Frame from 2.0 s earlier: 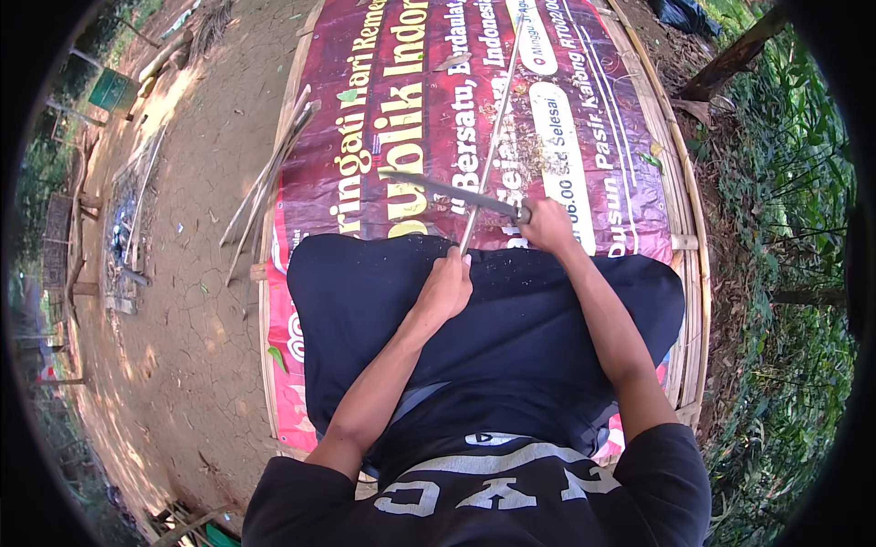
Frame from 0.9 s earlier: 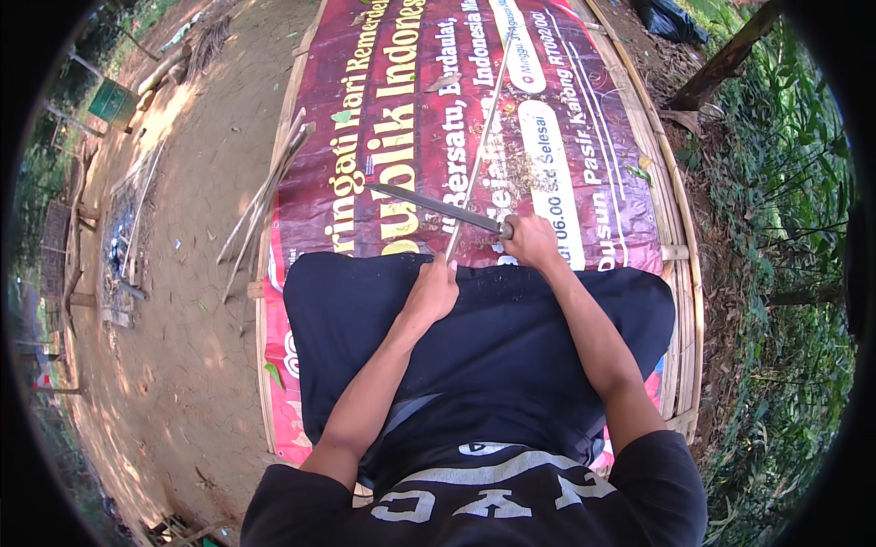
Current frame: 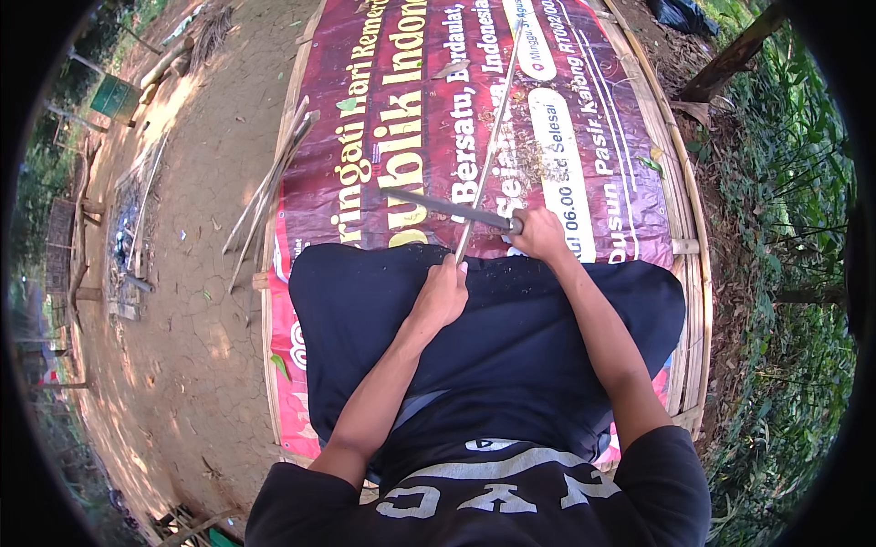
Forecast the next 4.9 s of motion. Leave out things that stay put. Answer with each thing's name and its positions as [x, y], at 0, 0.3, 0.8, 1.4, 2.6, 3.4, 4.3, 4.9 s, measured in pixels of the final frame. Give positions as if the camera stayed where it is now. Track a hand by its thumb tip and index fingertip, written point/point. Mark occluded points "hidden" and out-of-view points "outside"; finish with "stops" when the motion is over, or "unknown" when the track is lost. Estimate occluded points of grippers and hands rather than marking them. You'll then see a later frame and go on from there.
machete: [456, 211] [459, 202] [441, 223] [430, 241] [495, 166] [455, 216] [421, 240] [425, 224]
left hand: [463, 266]/[454, 270] [468, 265]/[459, 269] [462, 259]/[455, 263] [458, 264]/[449, 266] [469, 264]/[458, 270] [459, 245]/[475, 266] stops
right hand: [512, 229]/[520, 227] [512, 237]/[518, 233] [501, 245]/[509, 243] [500, 244]/[504, 240] [530, 209]/[538, 208] [506, 242]/[514, 239] [490, 252]/[499, 249] [496, 240]/[503, 236]

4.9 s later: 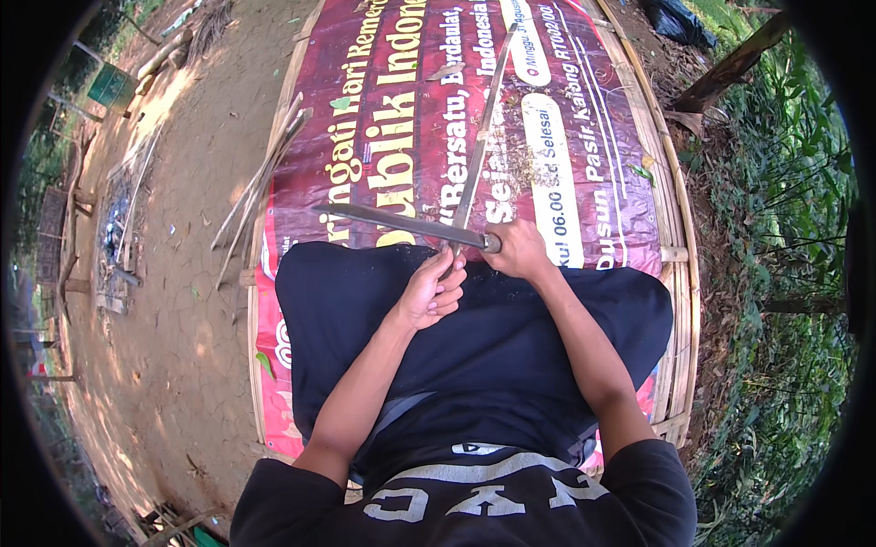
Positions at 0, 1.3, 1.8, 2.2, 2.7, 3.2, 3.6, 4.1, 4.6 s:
machete: [416, 226] [460, 192] [482, 171] [433, 235] [415, 246] [426, 240] [435, 230] [438, 228] [455, 204]
right hand: [486, 244]/[494, 240] [513, 225]/[518, 225] [526, 208]/[532, 210] [496, 246]/[503, 243] [487, 256]/[490, 251] [492, 244]/[500, 242] [496, 247]/[506, 246] [497, 245]/[507, 244] [509, 230]/[517, 230]

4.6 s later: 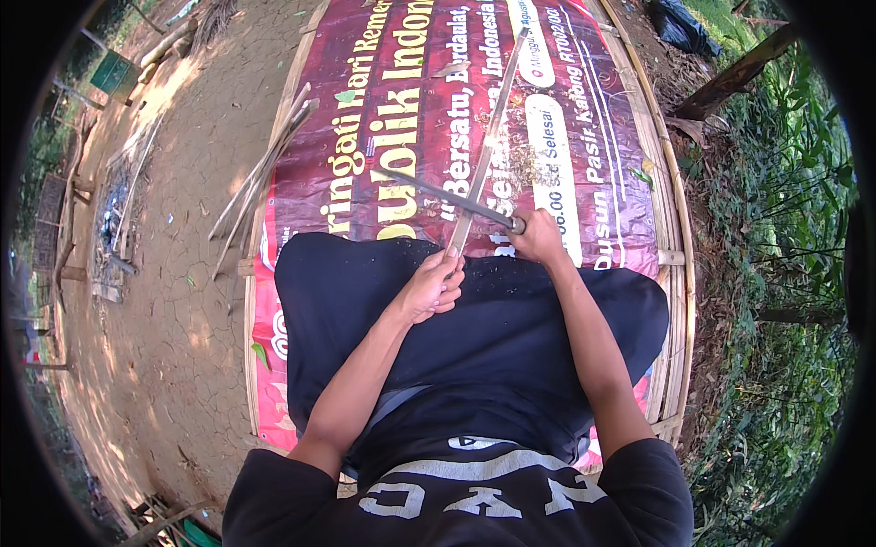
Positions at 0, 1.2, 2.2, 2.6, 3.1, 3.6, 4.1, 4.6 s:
machete: [456, 200] [410, 234] [447, 207] [429, 224] [422, 223] [445, 204] [428, 213] [419, 237]
left hand: [454, 247]/[464, 268] [451, 241]/[454, 259] [451, 239]/[458, 255] [445, 236]/[446, 247] [451, 234]/[460, 252] [448, 241]/[458, 260] [443, 231]/[455, 251] [447, 238]/[449, 259]
right hand: [508, 228]/[516, 227] [474, 253]/[483, 252] [491, 246]/[500, 244] [494, 238]/[499, 234] [484, 244]/[493, 242] [498, 234]/[507, 234] [488, 244]/[496, 242] [477, 257]/[486, 255]

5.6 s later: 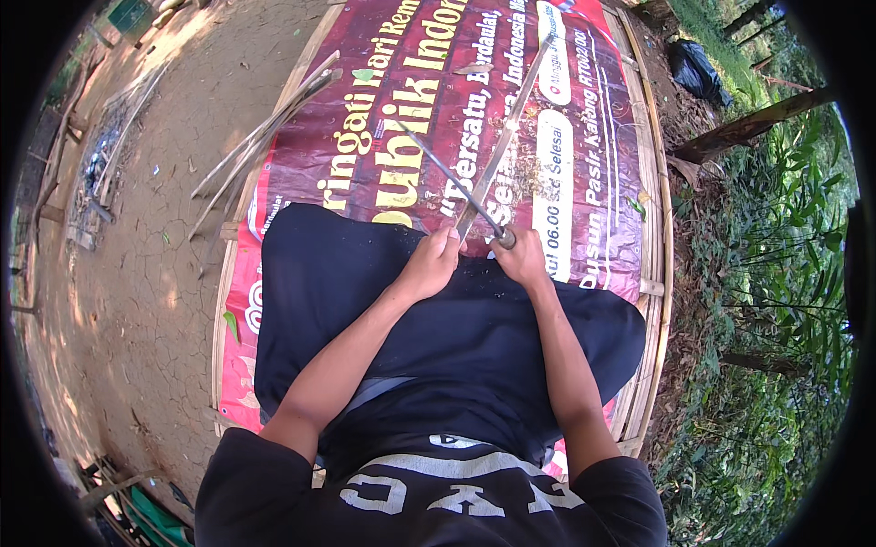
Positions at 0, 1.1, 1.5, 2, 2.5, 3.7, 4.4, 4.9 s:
machete: [463, 189] [420, 215] [448, 196] [473, 176] [478, 179] [437, 205] [476, 158] [468, 178]
right hand: [497, 238]/[504, 240] [473, 252]/[483, 251] [488, 242]/[496, 243] [502, 231]/[510, 234] [502, 231]/[509, 235] [487, 242]/[497, 244] [504, 223]/[510, 226] [497, 232]/[504, 234]

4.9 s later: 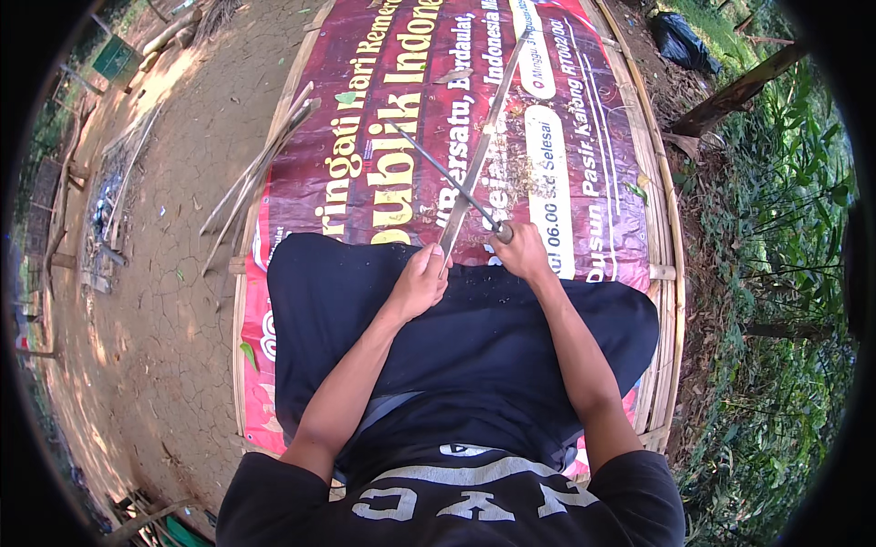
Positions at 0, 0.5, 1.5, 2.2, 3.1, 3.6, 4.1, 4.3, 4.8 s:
machete: [460, 187] [468, 182] [433, 207] [447, 196] [476, 171] [418, 241] [409, 243] [430, 225] [461, 192]
right hand: [495, 237]/[503, 238] [503, 232]/[511, 235] [487, 247]/[496, 247] [491, 237]/[501, 240] [507, 222]/[515, 223] [489, 249]/[492, 244] [479, 255]/[486, 252] [490, 242]/[498, 242] [504, 232]/[510, 231]

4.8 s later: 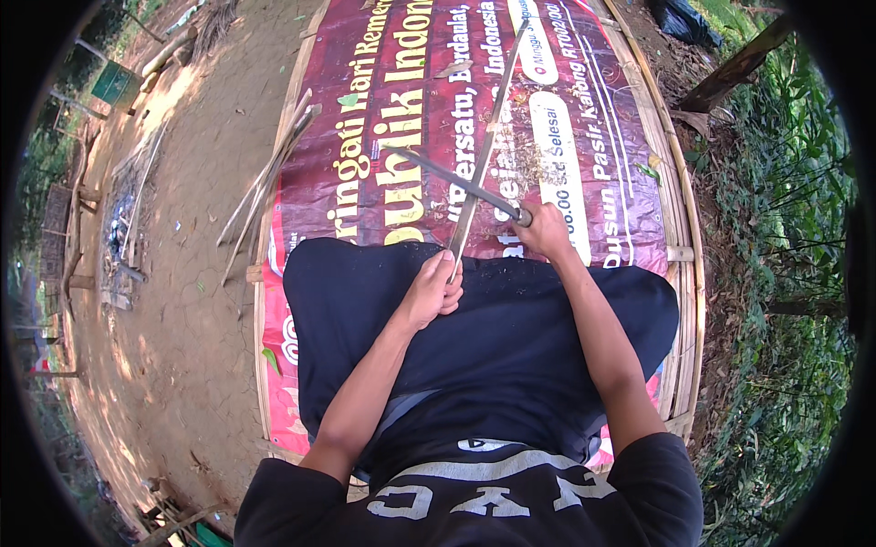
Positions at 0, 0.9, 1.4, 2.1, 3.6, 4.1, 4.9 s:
machete: [468, 186] [414, 251] [425, 236] [425, 241] [483, 167] [492, 162] [440, 214]
right hand: [515, 222]/[521, 221] [490, 249]/[495, 246] [494, 243]/[502, 242] [494, 246]/[502, 244] [520, 217]/[526, 216] [525, 218]/[531, 218] [499, 241]/[509, 240]

